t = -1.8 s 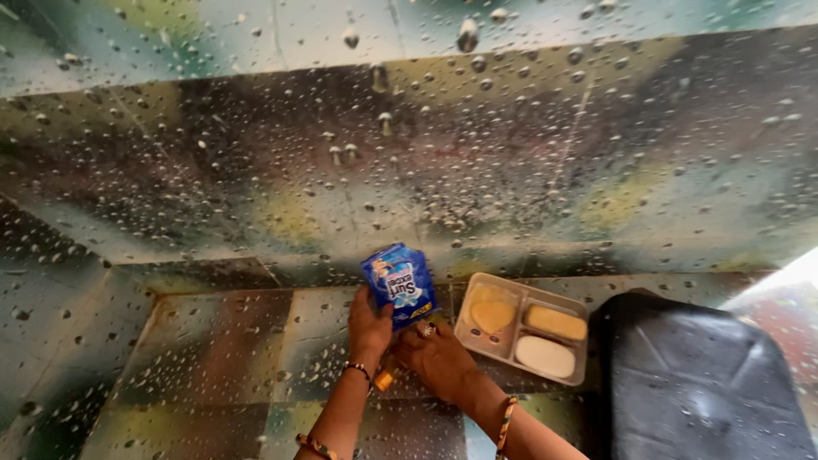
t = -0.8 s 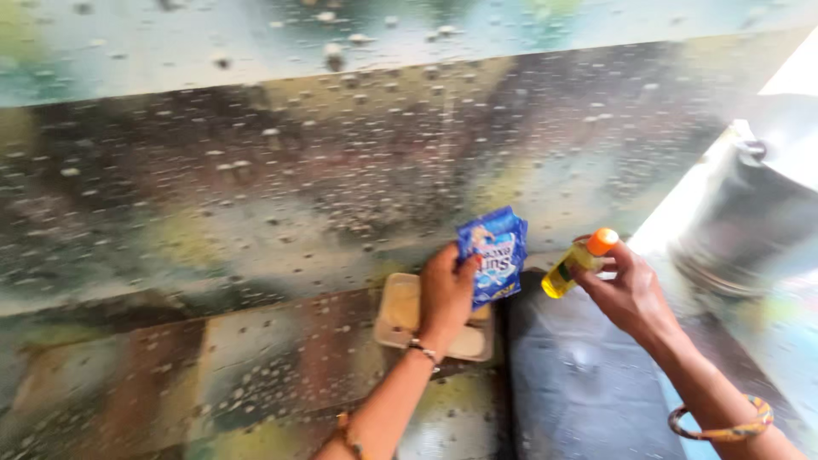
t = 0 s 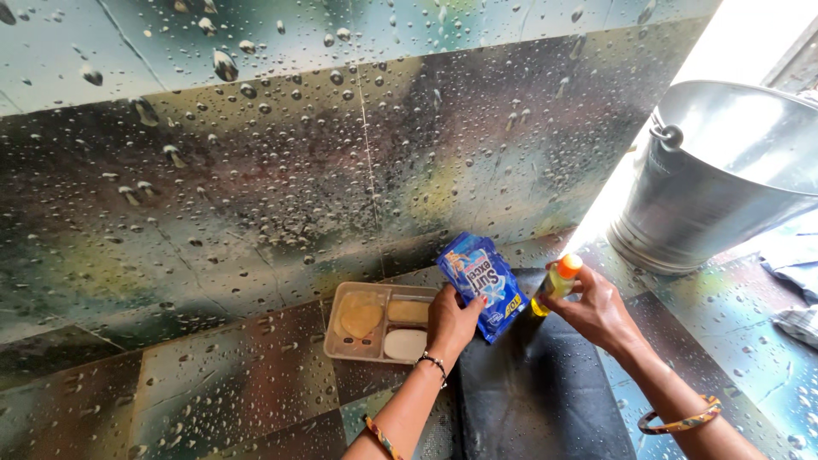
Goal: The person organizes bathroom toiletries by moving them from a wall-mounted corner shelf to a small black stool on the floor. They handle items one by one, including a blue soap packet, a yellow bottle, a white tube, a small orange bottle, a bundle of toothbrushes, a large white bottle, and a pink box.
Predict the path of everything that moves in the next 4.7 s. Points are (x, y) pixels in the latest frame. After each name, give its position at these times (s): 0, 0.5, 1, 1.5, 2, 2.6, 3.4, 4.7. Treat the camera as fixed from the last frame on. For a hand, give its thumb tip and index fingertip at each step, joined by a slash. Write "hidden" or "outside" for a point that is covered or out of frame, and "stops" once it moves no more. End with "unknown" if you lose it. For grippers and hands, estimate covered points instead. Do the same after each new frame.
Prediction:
blue Surf Excel detergent packet: (484, 284) (484, 297) (485, 292) (505, 260) (505, 260) (505, 260) hidden hidden
left hand: (484, 297)/(473, 291) (486, 319)/(475, 334) (487, 278)/(470, 270) (466, 180)/(507, 67) outside unknown
right hand: (539, 296)/(550, 266) (546, 307)/(565, 273) (561, 271)/(607, 222) (519, 178)/(525, 92) outside unknown

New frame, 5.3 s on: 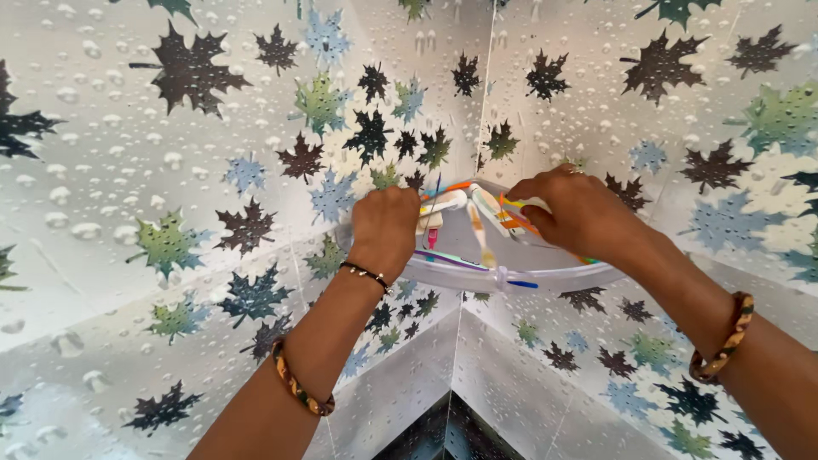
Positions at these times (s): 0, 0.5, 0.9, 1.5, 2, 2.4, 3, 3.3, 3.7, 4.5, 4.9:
large white toothpaste tube with orange patch: (438, 203) (438, 182) (478, 163) (476, 191) (492, 167) (544, 161) (537, 168) (535, 159) (527, 160) (515, 180) (521, 171)
small white Dant Kanti toothpaste tube: (492, 211) (492, 211) (492, 211) (464, 208) (465, 175) (505, 174) (499, 148) (507, 134) (508, 139) (491, 165) (496, 174)
left hand: (402, 214)/(406, 214) (413, 163)/(419, 152) (465, 159)/(459, 136) (447, 215)/(449, 212) (458, 193)/(457, 188) (487, 154)/(492, 175) (506, 145)/(519, 150) (518, 144)/(516, 114) (552, 201)/(511, 122) (530, 190)/(510, 147) (530, 170)/(529, 158)
right hand: (527, 216)/(514, 198) (494, 197)/(483, 175) (473, 193)/(486, 192) (478, 227)/(502, 216) (478, 185)/(495, 186) (507, 164)/(508, 166) (517, 129)/(512, 155) (523, 108)/(503, 138) (525, 109)/(504, 147) (523, 156)/(513, 158) (544, 178)/(533, 168)

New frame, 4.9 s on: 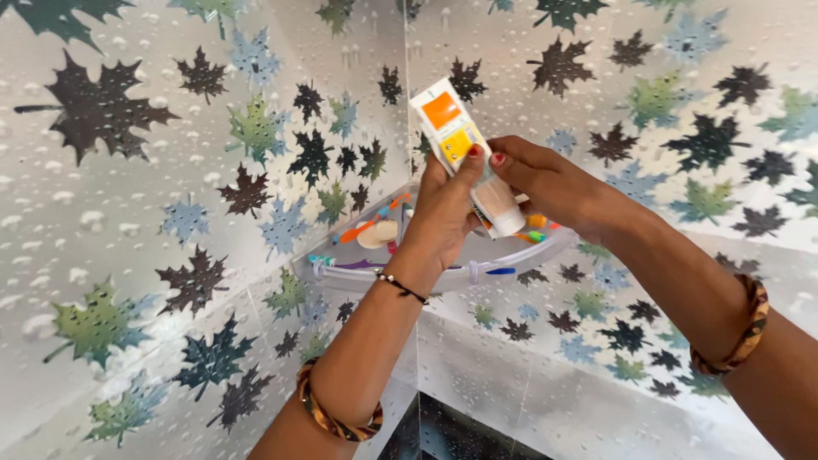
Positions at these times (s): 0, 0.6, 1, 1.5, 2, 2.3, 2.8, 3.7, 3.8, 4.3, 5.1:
large white toothpaste tube with orange patch: (468, 157) (566, 185) outside outside outside outside outside outside outside outside outside
small white Dant Kanti toothpaste tube: (445, 164) hidden hidden hidden hidden hidden hidden hidden hidden hidden outside
left hand: (478, 155)/(471, 144) (573, 150)/(566, 147) (749, 223)/(736, 212) outside outside outside outside outside outside outside outside
right hand: (496, 160)/(479, 152) (576, 219)/(562, 211) (805, 315)/(780, 287) outside outside outside outside outside outside outside outside

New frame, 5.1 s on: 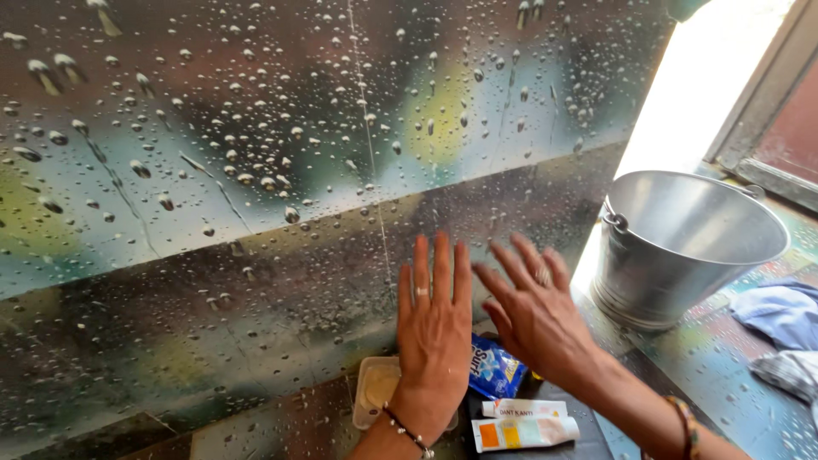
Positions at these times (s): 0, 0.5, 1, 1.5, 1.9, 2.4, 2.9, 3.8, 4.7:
left hand: (445, 308)/(458, 240) (407, 103)/(417, 3) outside unknown
right hand: (485, 303)/(477, 260) (460, 123)/(444, 55) outside unknown

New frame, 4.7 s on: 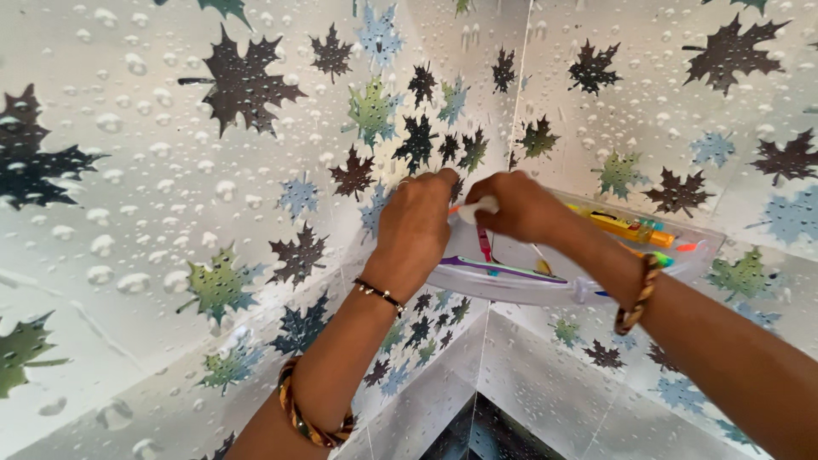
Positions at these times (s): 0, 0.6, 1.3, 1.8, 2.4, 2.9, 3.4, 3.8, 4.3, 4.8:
white oval soap bar: (477, 208) (484, 187) (493, 159) (470, 171) (516, 182) (526, 181) (583, 178) (755, 255) outside outside
small yellow bottle with orange cap: (630, 229) (630, 229) (630, 229) (630, 229) (595, 224) (589, 186) (651, 199) outside outside hidden
left hand: (431, 213)/(444, 196) (542, 207)/(532, 142) (497, 175)/(494, 138) (474, 182)/(470, 155) (518, 197)/(516, 170) (533, 189)/(530, 167) (596, 182)/(591, 162) (763, 269)/(759, 229) outside outside
right hand: (480, 221)/(469, 205) (542, 180)/(544, 138) (585, 205)/(592, 213) (589, 220)/(588, 213) (625, 249)/(622, 231) (609, 172)/(615, 157) (661, 177)/(673, 159) outside outside outside

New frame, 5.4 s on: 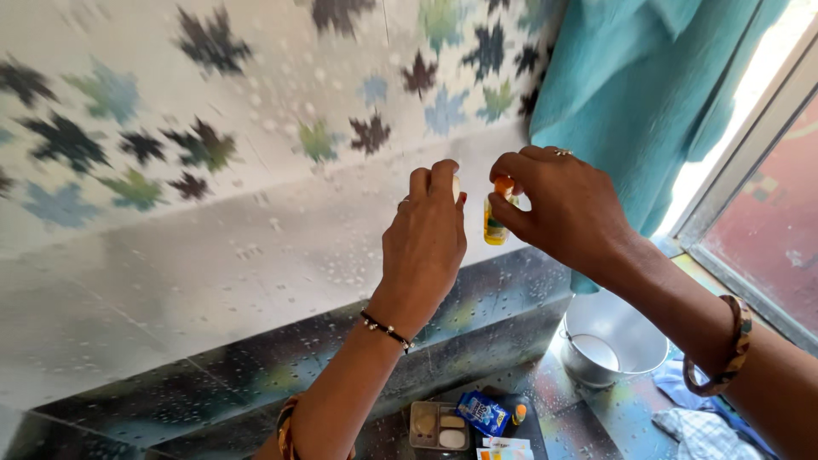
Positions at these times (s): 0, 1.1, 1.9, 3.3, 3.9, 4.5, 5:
white oval soap bar: (455, 188) (485, 371) (515, 455) outside outside hidden hidden
small yellow bottle with orange cap: (498, 213) (500, 374) (530, 457) outside (536, 456) (536, 456) hidden
left hand: (461, 201)/(452, 173) (493, 367)/(486, 356) outside/(514, 446) outside (490, 410)/(485, 367) (446, 327)/(454, 294) (358, 256)/(309, 200)
right hand: (497, 201)/(501, 186) (502, 366)/(505, 355) (534, 452)/(534, 441) outside/(516, 441) (503, 406)/(503, 369) (487, 343)/(480, 304) (384, 271)/(367, 215)

